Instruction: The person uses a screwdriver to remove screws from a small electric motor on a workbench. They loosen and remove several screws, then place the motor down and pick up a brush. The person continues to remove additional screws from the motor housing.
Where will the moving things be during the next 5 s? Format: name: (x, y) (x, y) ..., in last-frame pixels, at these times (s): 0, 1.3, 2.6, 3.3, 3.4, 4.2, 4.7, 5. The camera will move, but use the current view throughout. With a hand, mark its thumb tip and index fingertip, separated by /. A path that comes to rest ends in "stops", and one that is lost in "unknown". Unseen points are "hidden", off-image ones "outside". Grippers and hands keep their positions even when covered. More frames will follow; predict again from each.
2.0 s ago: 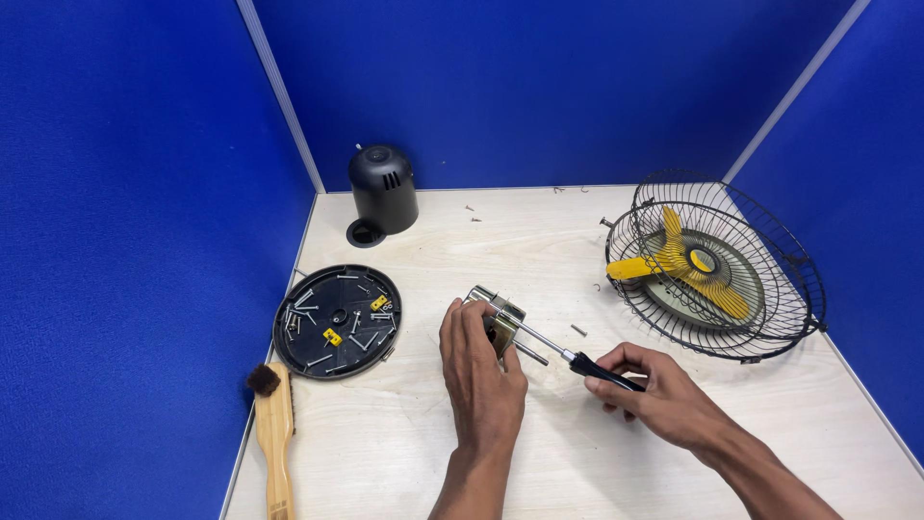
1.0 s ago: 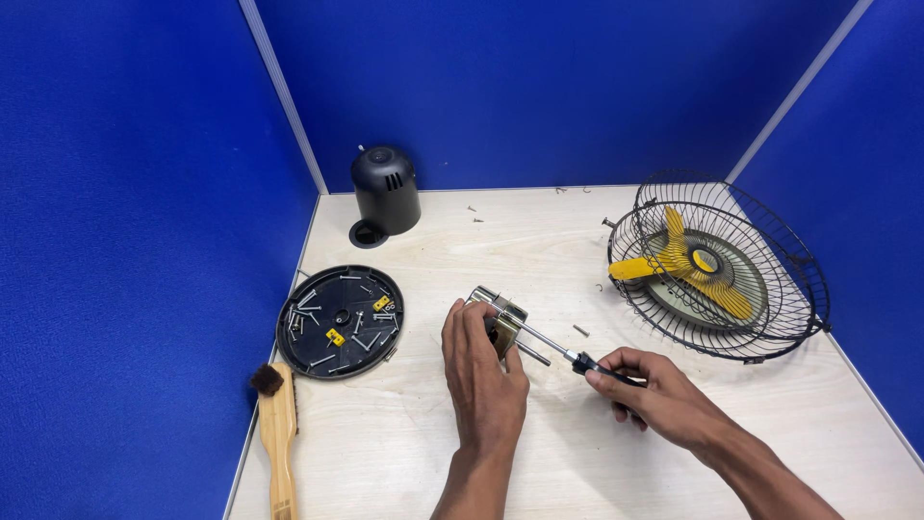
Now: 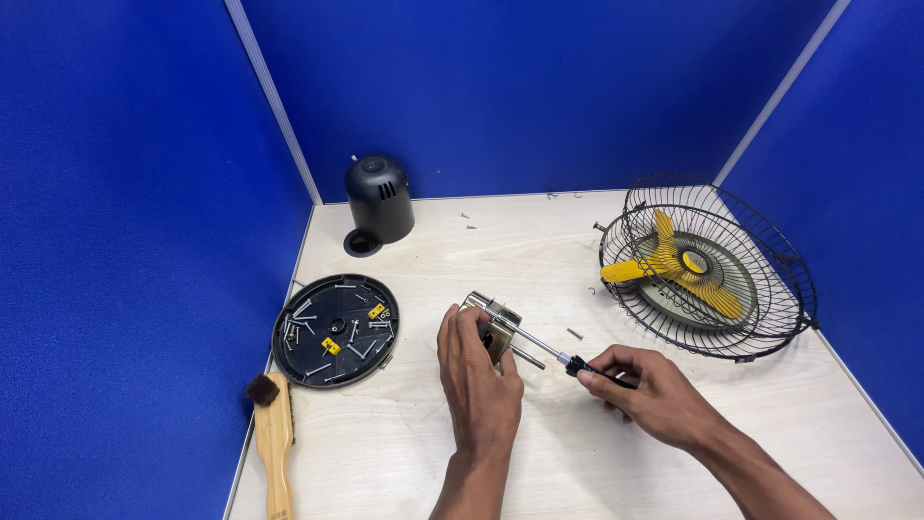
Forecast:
metal electric fan motor: (491, 326) (492, 327) (491, 332) (491, 329) (492, 332) (493, 347) stops
black-handled screwdriver: (573, 364) (575, 364) (578, 367) (604, 367) (597, 371) (573, 360) stops
left hand: (505, 352)/(486, 320) (511, 356)/(488, 303) (514, 362)/(486, 305) (512, 356)/(459, 295) (518, 359)/(460, 300) (422, 339)/(403, 331) (383, 355)/(378, 345) (383, 354)/(380, 346)
right hand: (581, 378)/(586, 390) (575, 378)/(582, 377) (574, 377)/(591, 392) (604, 383)/(616, 381) (598, 389)/(612, 382) (575, 364)/(593, 343) (574, 354)/(587, 338) (570, 347)/(582, 334)

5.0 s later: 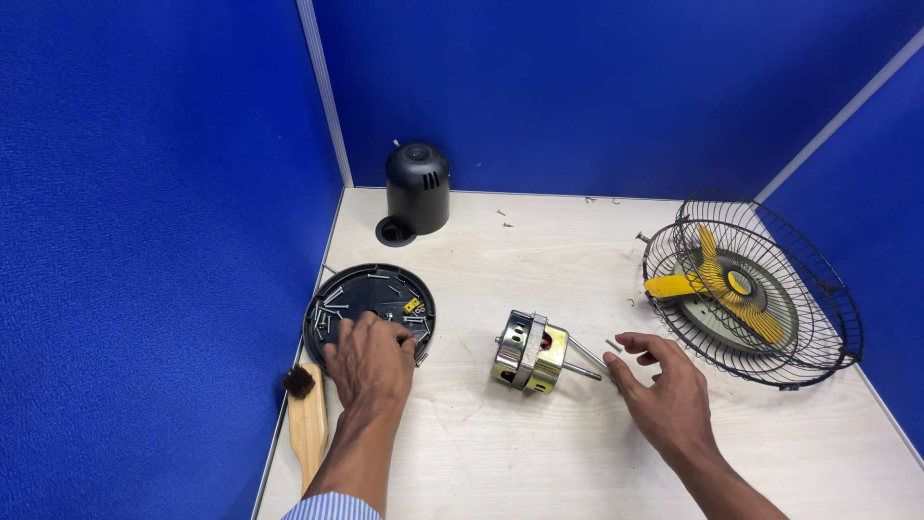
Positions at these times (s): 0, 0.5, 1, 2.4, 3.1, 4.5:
long silver screw: hidden hidden hidden (544, 374) (538, 375) (524, 369)
left hand: (411, 350)/(408, 340) (400, 346)/(393, 331) (393, 348)/(384, 347) (530, 392)/(515, 366) (540, 407)/(531, 385) (379, 372)/(371, 363)
right hand: (607, 361)/(619, 347) (611, 360)/(622, 346) (616, 358)/(627, 341) (564, 387)/(570, 383) (561, 382)/(564, 382) (545, 381)/(549, 378)

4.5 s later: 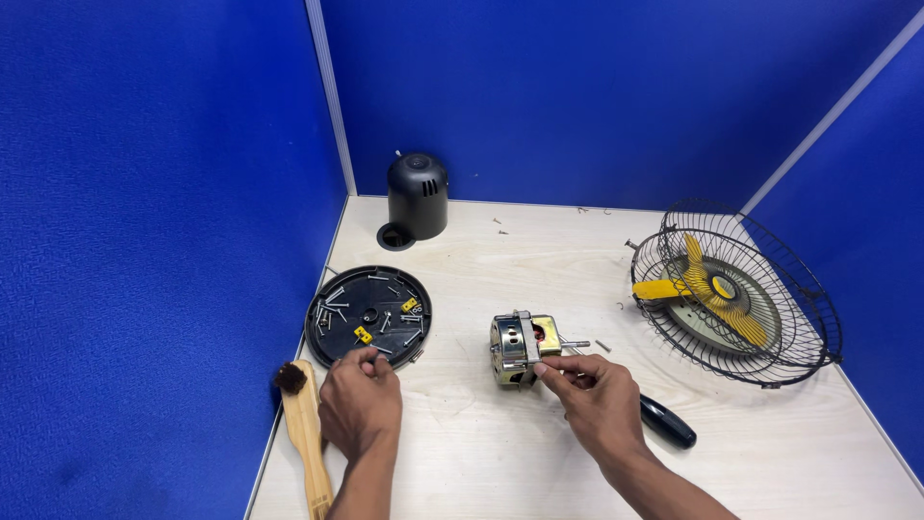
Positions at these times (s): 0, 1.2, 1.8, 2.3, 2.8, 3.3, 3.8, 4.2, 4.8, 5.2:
left hand: (382, 364)/(374, 355) (381, 311)/(375, 306) (419, 314)/(415, 308) (422, 309)/(414, 306) (501, 353)/(498, 363) (507, 366)/(498, 359) (521, 364)/(514, 359) (509, 360)/(504, 360) stops

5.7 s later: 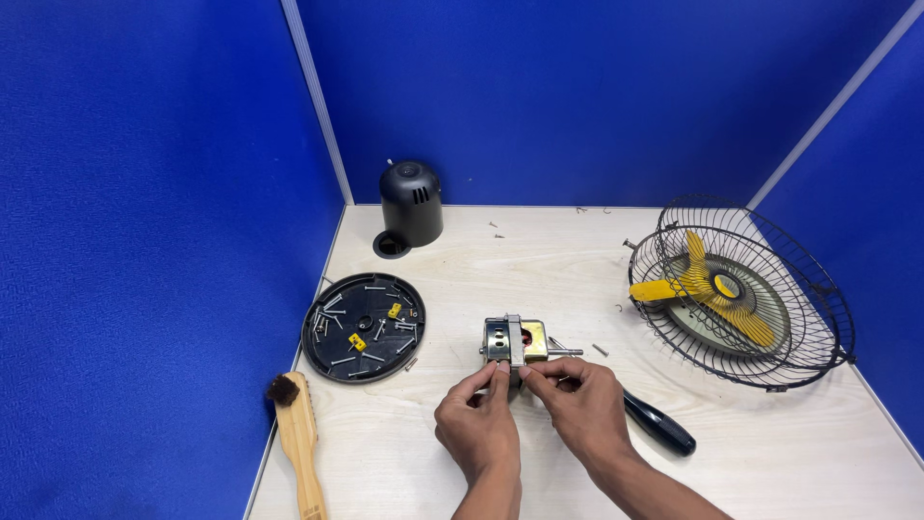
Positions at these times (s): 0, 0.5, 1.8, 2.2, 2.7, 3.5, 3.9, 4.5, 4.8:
black-handled screwdriver: (631, 403) (631, 403) (617, 388) (615, 382) (637, 347) (620, 370) (622, 391) stops
right hand: (526, 376)/(530, 377) (523, 377)/(529, 377) (600, 396)/(624, 369) (604, 391)/(614, 381) (630, 347)/(630, 341) (603, 368)/(598, 362) (596, 394)/(590, 384) (588, 391)/(581, 376) (587, 391)/(581, 377)

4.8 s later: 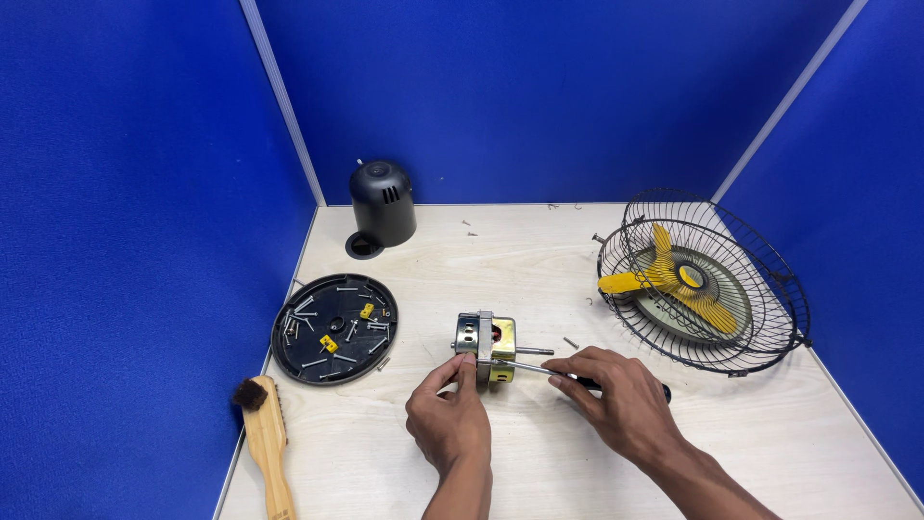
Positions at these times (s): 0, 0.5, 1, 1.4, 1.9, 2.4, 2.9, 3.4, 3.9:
black-handled screwdriver: (580, 380) (576, 387) (575, 390) (570, 393) stops
right hand: (556, 384)/(551, 371) (551, 387)/(546, 374) (546, 396)/(557, 397) (536, 396)/(548, 380) (530, 400)/(541, 379) (522, 392)/(537, 379) (526, 380)/(530, 380) (522, 381)/(527, 385) (522, 374)/(528, 395)

